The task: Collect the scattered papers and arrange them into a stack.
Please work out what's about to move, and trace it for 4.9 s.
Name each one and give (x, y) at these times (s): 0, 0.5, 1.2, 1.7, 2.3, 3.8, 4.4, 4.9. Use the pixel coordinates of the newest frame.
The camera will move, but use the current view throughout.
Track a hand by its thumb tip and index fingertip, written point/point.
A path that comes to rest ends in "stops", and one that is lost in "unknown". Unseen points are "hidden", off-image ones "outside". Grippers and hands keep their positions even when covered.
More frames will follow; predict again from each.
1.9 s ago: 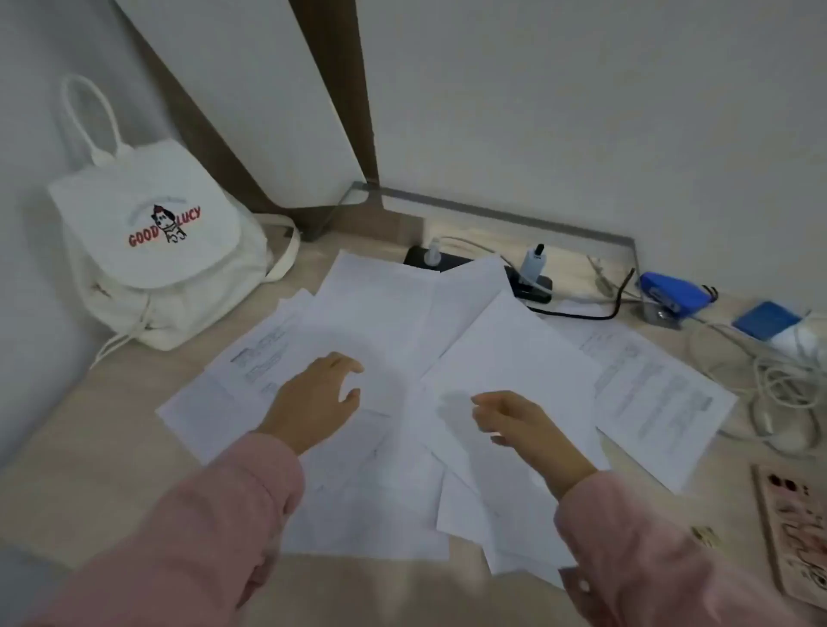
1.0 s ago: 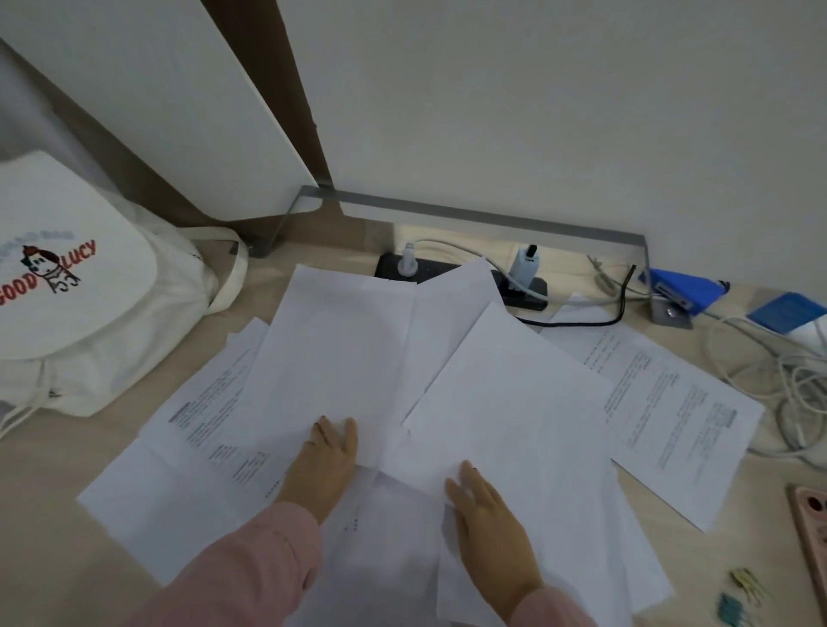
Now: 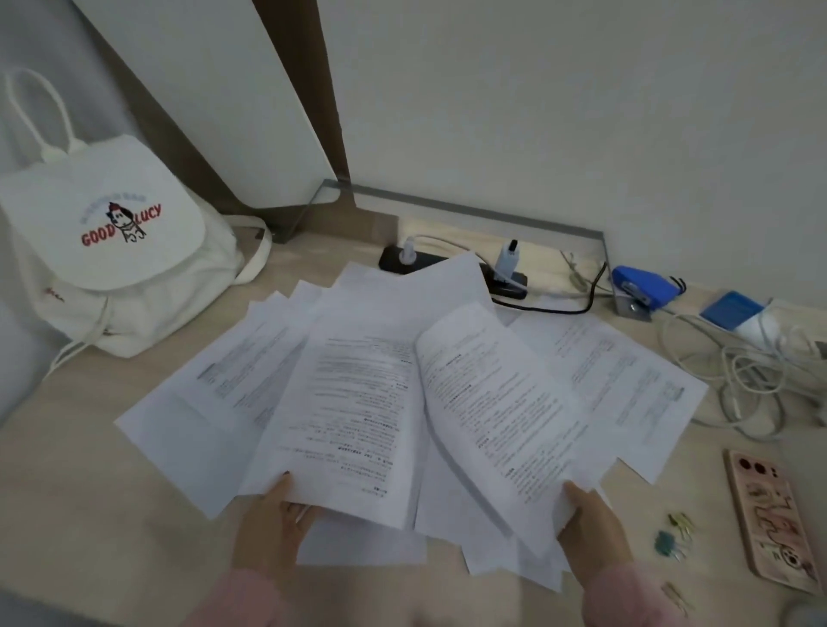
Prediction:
white sheet with dense text: (346, 420) (334, 437) (326, 417) hidden hidden hidden hidden hidden
white sheet with dense text: (504, 416) (506, 358) (349, 438) (277, 396) (278, 395) (277, 448) hidden hidden
white sheet with boxed text: (246, 368) (246, 368) (246, 368) hidden hidden (411, 278) (376, 475) (352, 497)
left hand: (297, 469)/(301, 450) (264, 438)/(275, 425) (262, 438)/(258, 420) (215, 332)/(216, 326) (191, 379)/(215, 370) (210, 446)/(218, 428) (288, 455)/(307, 450) (290, 496)/(293, 474)
right hand: (565, 479)/(557, 464) (580, 433)/(565, 411) (436, 400)/(423, 398) (307, 356)/(319, 305) (333, 344)/(325, 344) (481, 328)/(470, 316) (468, 503)/(449, 494) (460, 514)/(501, 469)

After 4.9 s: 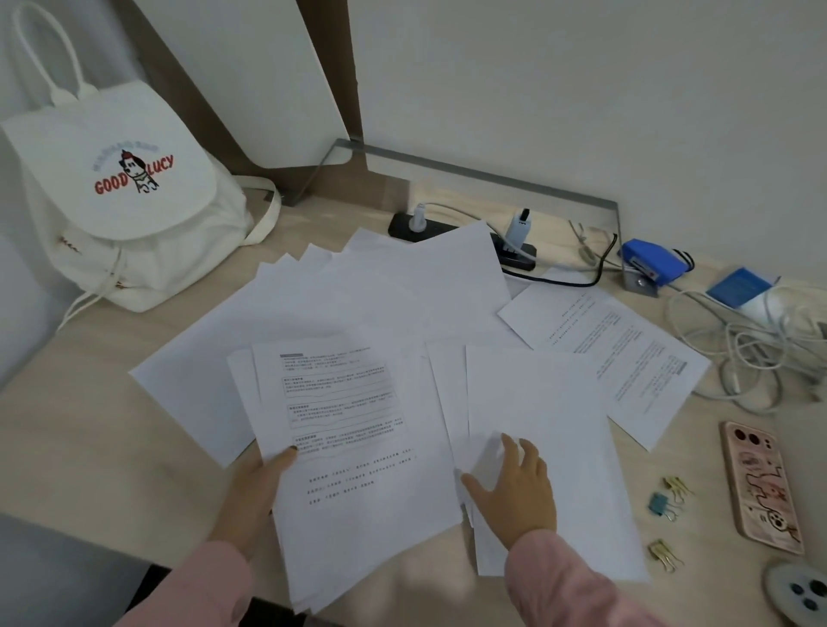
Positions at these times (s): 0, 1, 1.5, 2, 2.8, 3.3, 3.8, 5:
white sheet with boxed text: (359, 452) (340, 465) (281, 434) (281, 416) (272, 410) (256, 407) (262, 410) (310, 371)
white sheet with dense text: (549, 452) (504, 481) (400, 382) (391, 420) (443, 404) (471, 418) (484, 450) (362, 478)
white sheet with dense text: hidden hidden (430, 520) (391, 545) (363, 475) (343, 472) (335, 476) hidden
left hand: (303, 445)/(304, 425) (278, 457)/(286, 436) (286, 454)/(294, 435) (324, 476)/(322, 459) (304, 470)/(312, 464) (278, 478)/(285, 458) (278, 477)/(282, 456) (321, 424)/(324, 426)
right hand: (464, 469)/(504, 430) (498, 420)/(455, 413) (499, 401)/(481, 361) (467, 468)/(451, 455) (488, 472)/(474, 466) (526, 458)/(530, 470) (552, 484)/(554, 490) (396, 389)/(371, 374)

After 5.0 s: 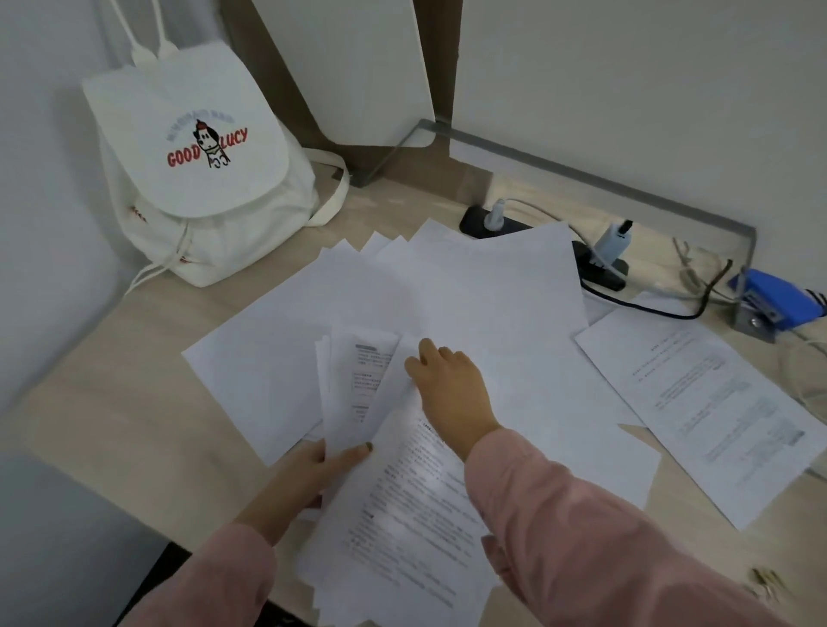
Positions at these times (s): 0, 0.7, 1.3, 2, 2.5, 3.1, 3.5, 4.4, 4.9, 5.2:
white sheet with boxed text: (362, 375) (379, 353) (382, 372) (384, 373) (382, 376) (383, 379) (389, 385) hidden hidden hidden
white sheet with dense text: (407, 511) (457, 462) (473, 464) (471, 470) (474, 466) (420, 574) hidden hidden hidden hidden
white sheet with boxed text: (704, 401) (704, 401) (704, 401) (694, 401) (636, 388) (505, 482) (476, 487) (441, 459) (452, 473) (453, 486)
white sheet with boxed text: (601, 459) (601, 459) (601, 459) (601, 459) (601, 459) (601, 459) (601, 459) (602, 516) outside (631, 407)
left hand: (371, 445)/(372, 443) (386, 426)/(397, 410) (404, 450)/(411, 437) (401, 445)/(407, 435) (402, 448)/(407, 437) (402, 462)/(410, 442) (433, 455)/(420, 443) (392, 445)/(396, 434) (397, 452)/(396, 438) (413, 469)/(413, 451)
right hand: (453, 414)/(429, 394) (649, 452)/(661, 426) (676, 444)/(672, 432) (663, 448)/(662, 428) (686, 426)/(665, 403) (618, 481)/(605, 490) (583, 466)/(573, 480) (606, 454)/(612, 459) outside (588, 507)/(570, 498)

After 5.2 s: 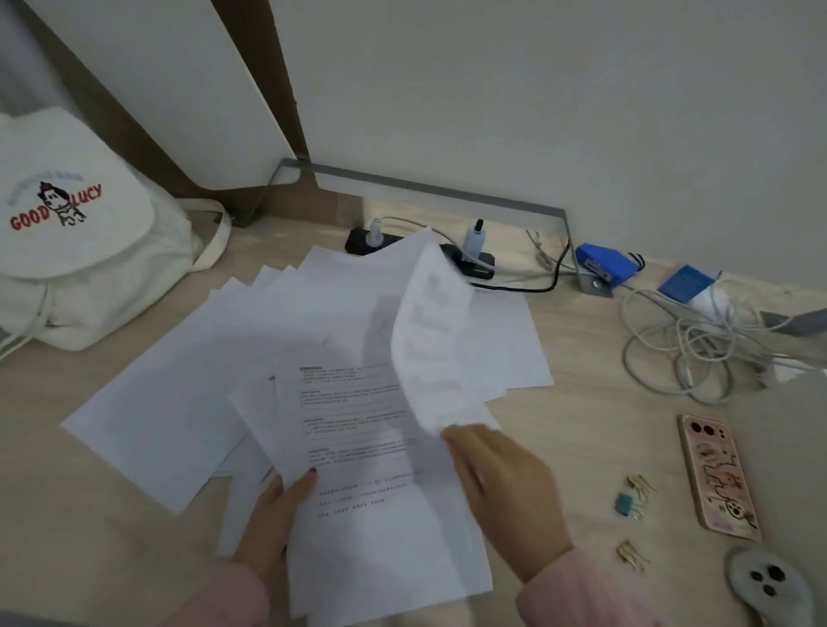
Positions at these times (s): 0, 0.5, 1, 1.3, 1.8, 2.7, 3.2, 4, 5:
white sheet with boxed text: (433, 343) (392, 455) (389, 458) (425, 360) (453, 419) (490, 489) (497, 517) (467, 441) (467, 441)
white sheet with boxed text: (162, 407) (162, 407) (162, 407) (162, 407) (162, 407) (162, 407) (162, 407) (162, 407) (179, 346)
white sheet with boxed text: hidden hidden hidden hidden hidden (321, 396) (321, 396) (286, 384) (276, 346)
left hand: (322, 470)/(323, 455) (339, 479)/(337, 465) (322, 484)/(320, 451) (347, 430)/(340, 377) (372, 435)/(378, 401) (419, 459)/(428, 446) (416, 484)/(429, 466) (236, 434)/(209, 388) (161, 380)/(181, 371)
right hand: (455, 447)/(444, 446) (360, 552)/(369, 549) (464, 424)/(481, 392) (532, 400)/(515, 355) (536, 438)/(523, 400) (558, 487)/(549, 482) (565, 507)/(569, 483) (304, 411)/(307, 403) (313, 357)/(318, 360)

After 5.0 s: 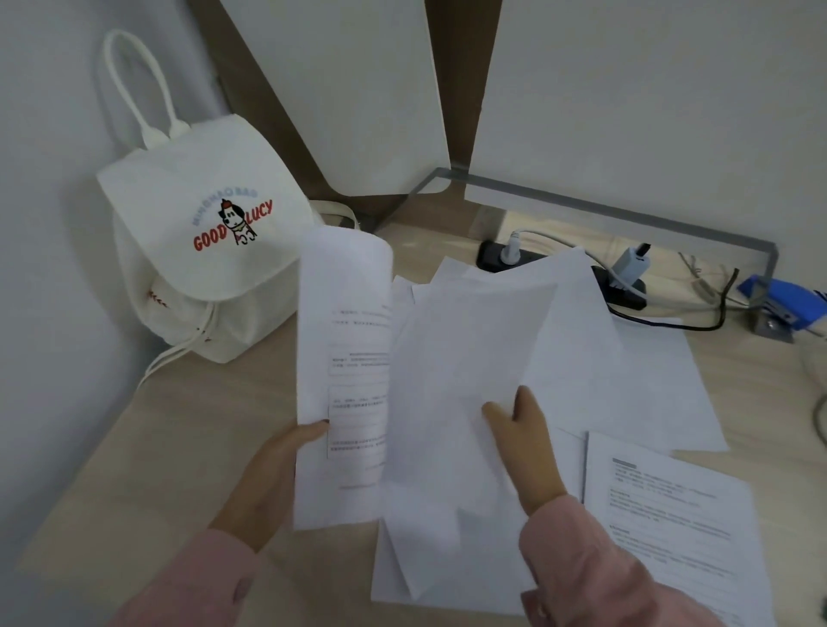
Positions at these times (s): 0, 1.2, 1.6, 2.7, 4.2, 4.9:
white sheet with boxed text: (345, 381) (389, 444) (379, 412) hidden hidden hidden
white sheet with boxed text: (465, 401) (449, 423) (464, 395) (367, 471) hidden hidden
white sheet with boxed text: hidden hidden hidden (496, 472) (405, 451) (344, 469)
left hand: (342, 426)/(352, 412) (404, 457)/(399, 435) (434, 451)/(421, 426) (323, 434)/(333, 427) (355, 424)/(356, 419) (288, 473)/(288, 444)
right hand: (486, 406)/(487, 408) (531, 474)/(538, 520) (533, 472)/(523, 436) (528, 436)/(540, 423) (477, 506)/(469, 496) (457, 391)/(478, 359)

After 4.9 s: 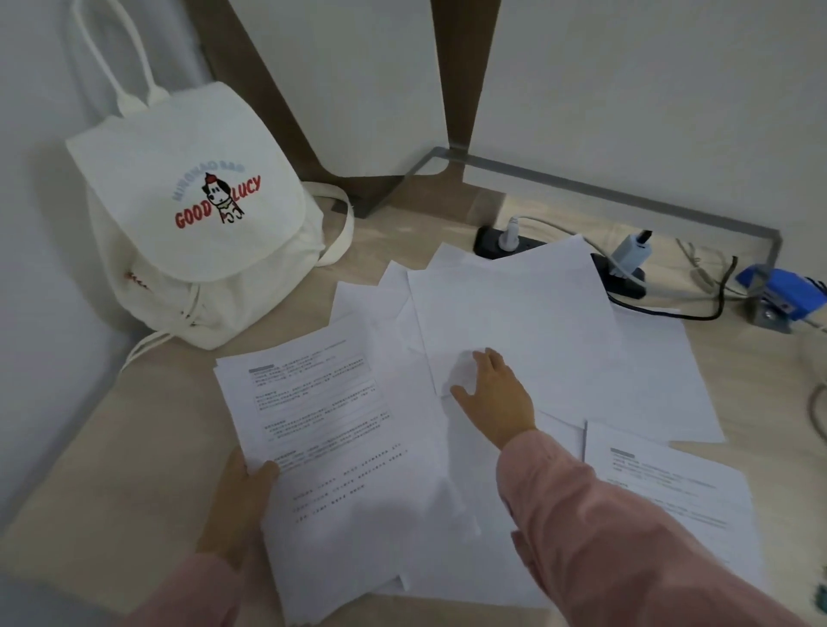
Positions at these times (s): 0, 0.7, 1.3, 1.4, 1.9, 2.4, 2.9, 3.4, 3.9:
white sheet with boxed text: (336, 459) (350, 459) (302, 377) (302, 371) (334, 356) (358, 469) hidden hidden hidden
white sheet with boxed text: (517, 317) (444, 340) (419, 420) (400, 421) (414, 430) (438, 390) (358, 427) (337, 442) (359, 443)
white sheet with boxed text: hidden hidden (535, 319) (535, 319) (535, 319) (535, 319) (535, 319) (535, 319) (529, 281)
left hand: (278, 463)/(278, 434) (277, 470)/(286, 444) (305, 438)/(318, 440) (315, 446)/(322, 442) (329, 452)/(335, 440) (334, 425)/(344, 428) (330, 433)/(321, 424) (305, 438)/(304, 423) (310, 427)/(307, 415)
right hand: (454, 380)/(475, 347) (481, 303)/(458, 304) (542, 384)/(531, 385) (513, 420)/(509, 416) (525, 403)/(514, 400) (486, 474)/(488, 472) (522, 431)/(524, 410) (547, 438)/(536, 404) (571, 331)/(550, 327)

